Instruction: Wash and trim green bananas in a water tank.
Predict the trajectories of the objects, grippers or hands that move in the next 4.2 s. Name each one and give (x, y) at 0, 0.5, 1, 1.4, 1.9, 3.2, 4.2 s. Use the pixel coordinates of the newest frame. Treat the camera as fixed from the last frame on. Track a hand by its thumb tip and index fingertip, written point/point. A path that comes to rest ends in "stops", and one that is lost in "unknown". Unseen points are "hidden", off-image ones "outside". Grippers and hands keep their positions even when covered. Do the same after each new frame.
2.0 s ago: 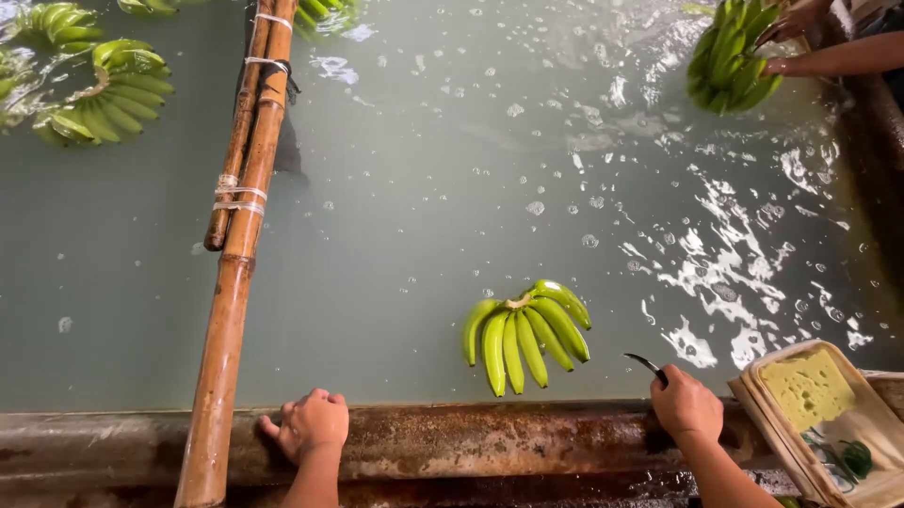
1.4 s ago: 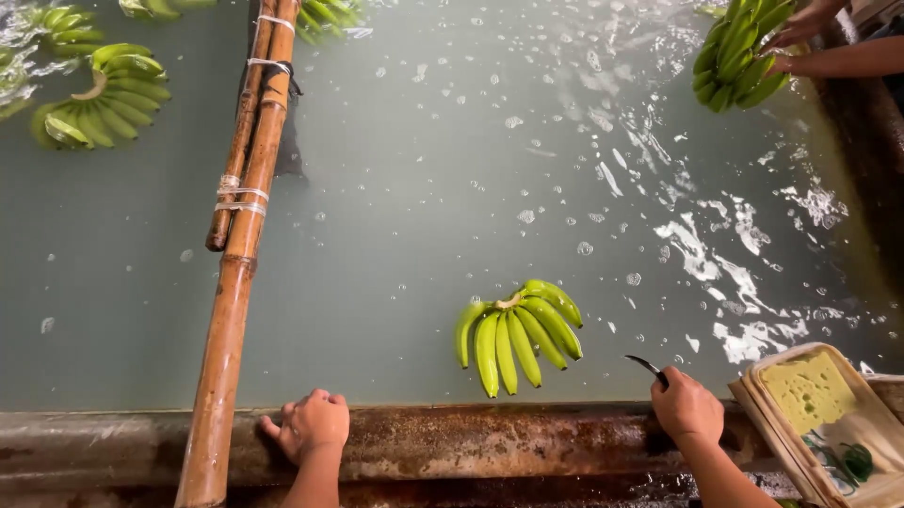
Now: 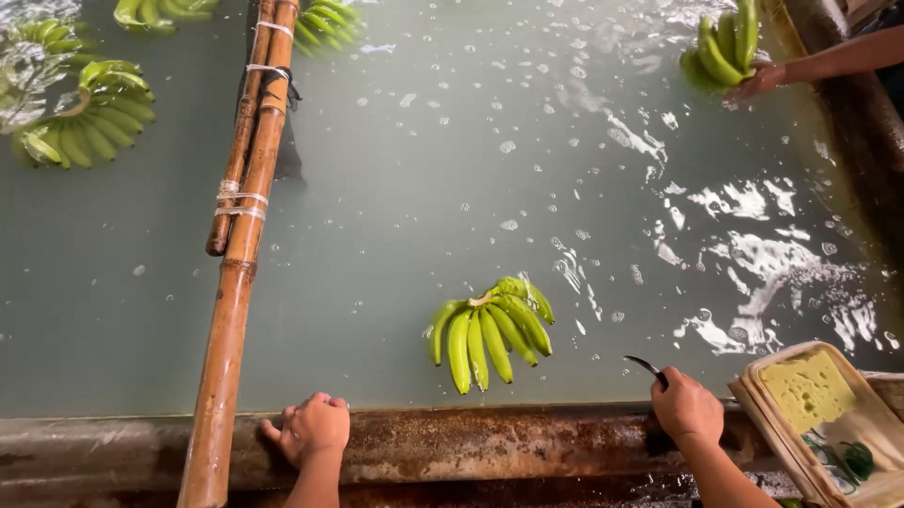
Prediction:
small bunch of green bananas: (489, 332) (489, 332) (489, 332) (489, 332) (489, 332) (438, 275) (409, 288)
left hand: (331, 402)/(329, 406) (330, 401)/(327, 402) (331, 400)/(329, 405) (332, 400)/(328, 403) (330, 406)/(327, 410) (428, 289)/(430, 288) (374, 306)/(391, 300)

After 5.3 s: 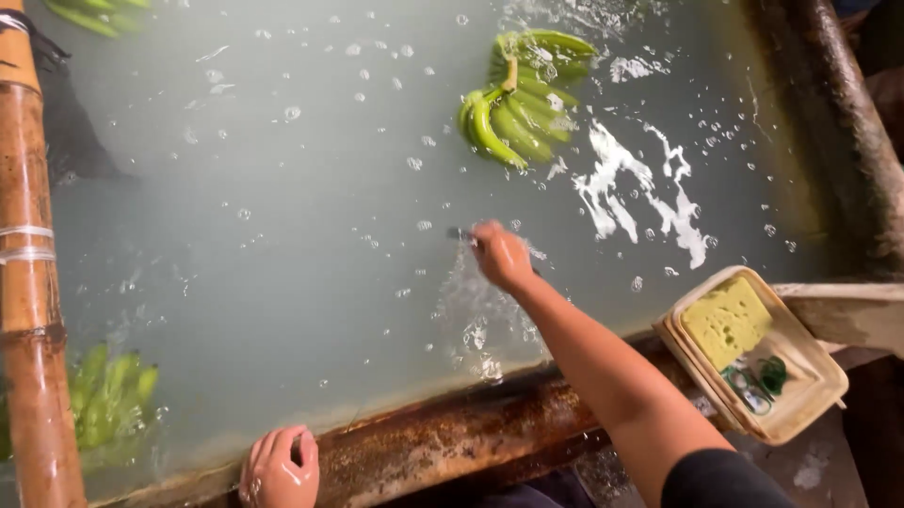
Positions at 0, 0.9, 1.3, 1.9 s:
large bunch of green bananas: (524, 99) (436, 175) (434, 234) (429, 270)
curved knife with black handle: (468, 237) (468, 250) (560, 318) (572, 328)
left hand: (305, 432)/(300, 430) (301, 422)/(300, 423) (350, 361)/(347, 350) (451, 274)/(439, 286)
right hand: (475, 244)/(472, 238) (486, 247)/(467, 231) (570, 327)/(563, 305) (581, 335)/(578, 317)

